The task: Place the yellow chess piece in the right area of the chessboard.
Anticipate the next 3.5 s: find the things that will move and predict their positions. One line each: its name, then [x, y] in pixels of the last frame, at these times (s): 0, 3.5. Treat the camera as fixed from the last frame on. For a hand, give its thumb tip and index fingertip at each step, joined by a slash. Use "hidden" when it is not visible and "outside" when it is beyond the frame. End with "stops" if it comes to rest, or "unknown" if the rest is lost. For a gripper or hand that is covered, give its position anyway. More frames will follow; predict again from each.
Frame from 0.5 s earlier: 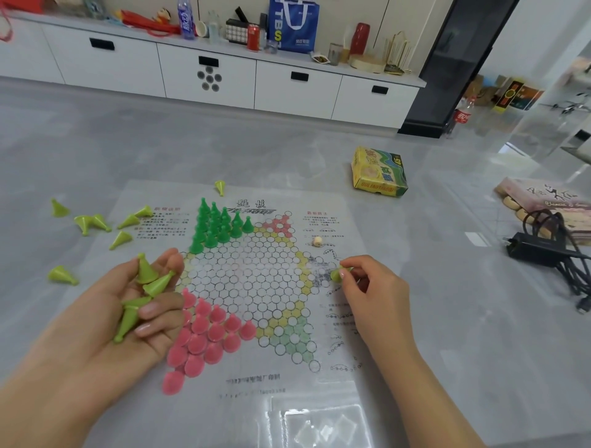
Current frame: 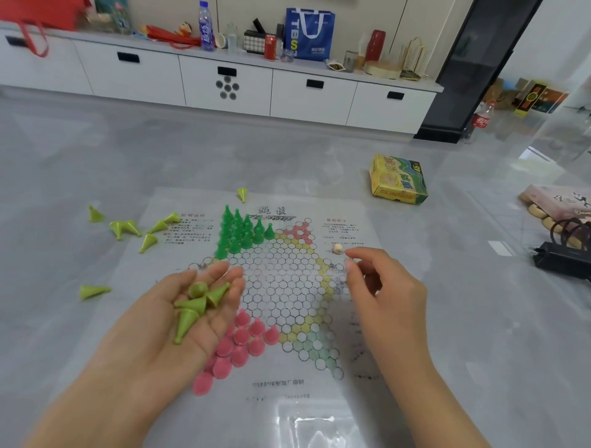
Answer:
yellow-green cone piece: [198, 290] [351, 270]
yellow-green cone piece: [217, 295] [245, 284]
yellow-green cone piece: [193, 305] [228, 296]
yellow-green cone piece: [185, 324] [218, 316]
left hand: [209, 265]/[242, 260] [219, 258]/[257, 249]
right hand: [346, 260]/[339, 249] [358, 227]/[352, 226]

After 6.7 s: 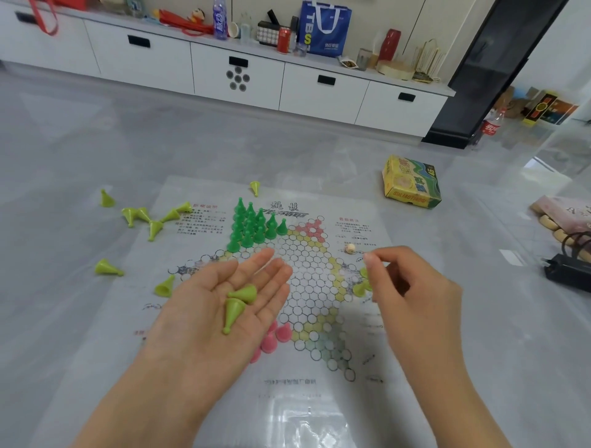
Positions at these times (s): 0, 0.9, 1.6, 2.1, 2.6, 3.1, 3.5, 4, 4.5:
yellow-green cone piece: [244, 294] [303, 257] [412, 251] [367, 263] [356, 274] stops
yellow-green cone piece: [233, 313] [278, 399] [279, 403] [308, 383] [312, 373] [310, 373] [310, 373] [300, 359] [166, 274]
left hand: [236, 261]/[274, 252] [266, 269]/[296, 256] [294, 372]/[287, 363] [340, 368]/[314, 373] [344, 363]/[318, 371] [342, 361]/[321, 360] [341, 360]/[321, 358] [334, 339]/[332, 332] [171, 255]/[183, 248]
right hand: [361, 255]/[358, 266] [300, 257]/[303, 256] [423, 248]/[417, 251] [371, 257]/[368, 258] [361, 264]/[356, 265] [364, 262]/[357, 268] [365, 262]/[358, 269] [372, 245]/[365, 257] [185, 217]/[177, 214]

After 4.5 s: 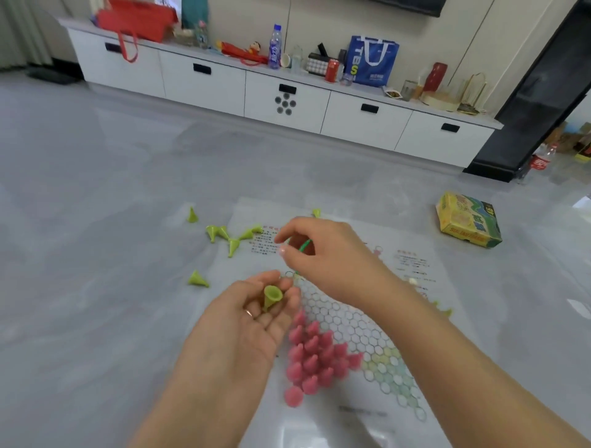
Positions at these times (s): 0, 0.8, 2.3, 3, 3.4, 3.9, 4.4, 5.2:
yellow-green cone piece: [272, 296] [221, 291] [319, 336] [346, 346] hidden hidden hidden [337, 346]
yellow-green cone piece: hidden hidden [486, 279] [424, 292] [417, 299] stops
yellow-green cone piece: hidden hidden [332, 337] [360, 349] hidden hidden hidden [351, 348]
yellow-green cone piece: hidden hidden [333, 325] [361, 337] hidden hidden hidden [353, 336]
yellow-green cone piece: hidden hidden [319, 355] [348, 367] hidden hidden hidden [338, 367]
left hand: [269, 278]/[284, 273] [225, 277]/[237, 269] [349, 344]/[338, 316] [379, 384]/[357, 323] unknown
right hand: [279, 244]/[270, 239] [225, 232]/[224, 227] [490, 266]/[475, 268] [429, 278]/[424, 282] [423, 280]/[415, 283] stops

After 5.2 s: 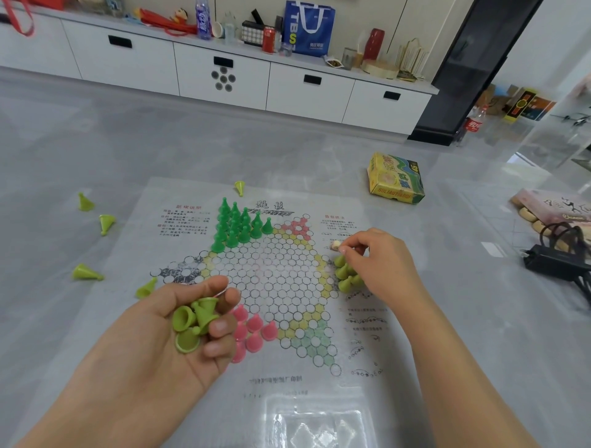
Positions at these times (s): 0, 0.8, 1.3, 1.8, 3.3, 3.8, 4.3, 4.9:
yellow-green cone piece: [183, 318] [185, 313] [180, 310] [173, 308] [182, 308] [175, 309] [173, 309] [210, 313]
yellow-green cone piece: [206, 317] [211, 316] [209, 307] [216, 308] [348, 280] stops
yellow-green cone piece: [209, 304] [207, 302] [202, 294] [196, 296] [207, 296] [200, 296] [199, 296] [247, 307]
yellow-green cone piece: [187, 340] [189, 335] [184, 333] [177, 330] [186, 329] [178, 330] [177, 330] [213, 335]
left hand: [199, 344]/[227, 294] [210, 284]/[243, 268] [197, 276]/[243, 264] [184, 275]/[234, 255] [196, 280]/[248, 266] [183, 249]/[239, 252] [194, 280]/[245, 260] [220, 275]/[272, 265]
right hand: [343, 241]/[338, 243] [347, 222]/[338, 224] [211, 314]/[195, 281] [219, 314]/[211, 307] [340, 276]/[337, 277] [337, 280]/[333, 282] [338, 280]/[333, 283] [244, 310]/[226, 296]

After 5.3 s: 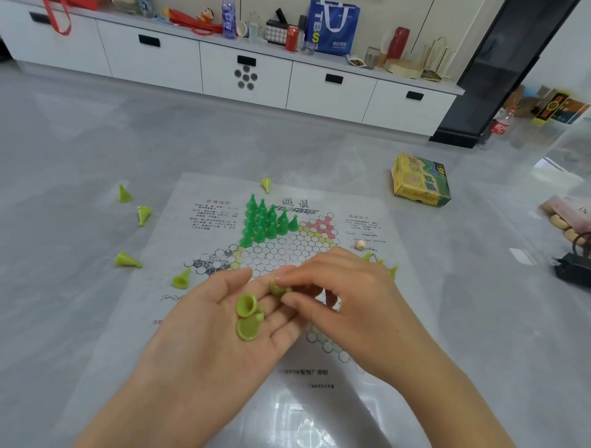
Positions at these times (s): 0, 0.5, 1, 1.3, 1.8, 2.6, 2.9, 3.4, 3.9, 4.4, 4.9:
yellow-green cone piece: [247, 305] [252, 305] [262, 302] [257, 299] [253, 300] [310, 277] [331, 269] [363, 246] [356, 240] [354, 262] [354, 265]
yellow-green cone piece: [279, 288] [356, 244] [357, 276] stops
yellow-green cone piece: [248, 327] [245, 325] hidden hidden hidden [278, 335] [279, 320] [269, 295] [275, 294] [280, 293] [283, 293]
left hand: [254, 270]/[304, 262] [279, 280]/[296, 273] [286, 273]/[303, 283] [275, 280]/[288, 277] [263, 290]/[284, 277] [297, 314]/[330, 233] [312, 307]/[324, 240] [283, 285]/[310, 271] [273, 282]/[311, 289] [291, 287]/[289, 282] [295, 289]/[289, 292]
right hand: [283, 296]/[266, 283] [359, 232]/[355, 235] [360, 257]/[356, 266] [358, 259]/[353, 268] [366, 247]/[355, 251] [272, 309]/[275, 316] [326, 265]/[326, 255] [365, 241]/[361, 238] [369, 236]/[360, 234] [357, 247]/[352, 251] [358, 248]/[353, 252]

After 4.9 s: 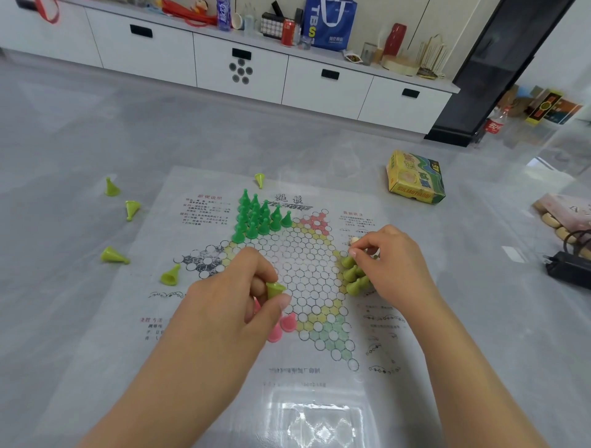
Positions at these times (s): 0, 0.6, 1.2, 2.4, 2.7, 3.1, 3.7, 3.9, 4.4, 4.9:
yellow-green cone piece: [274, 290] [275, 289] [274, 289] [262, 267] [237, 274] [275, 243] [368, 245] [352, 244] [344, 251] [345, 251]
yellow-green cone piece: [171, 275] [171, 275] [171, 275] [171, 275] [171, 275] [175, 271] [167, 265] [187, 270] [198, 261] [196, 260]
left hand: [287, 286]/[280, 289] [284, 287]/[280, 287] [284, 287]/[291, 277] [267, 253]/[268, 277] [250, 244]/[249, 285] [183, 252]/[190, 229] [173, 270]/[219, 251] [200, 270]/[218, 264] [215, 269]/[217, 243] [207, 268]/[211, 243]
right hand: [352, 245]/[347, 249] [352, 245]/[347, 248] [354, 242]/[345, 243] [266, 272]/[249, 253] [237, 283]/[227, 275] [280, 243]/[275, 246] [374, 232]/[373, 238] [355, 232]/[352, 237] [350, 236]/[347, 241] [353, 237]/[348, 243]

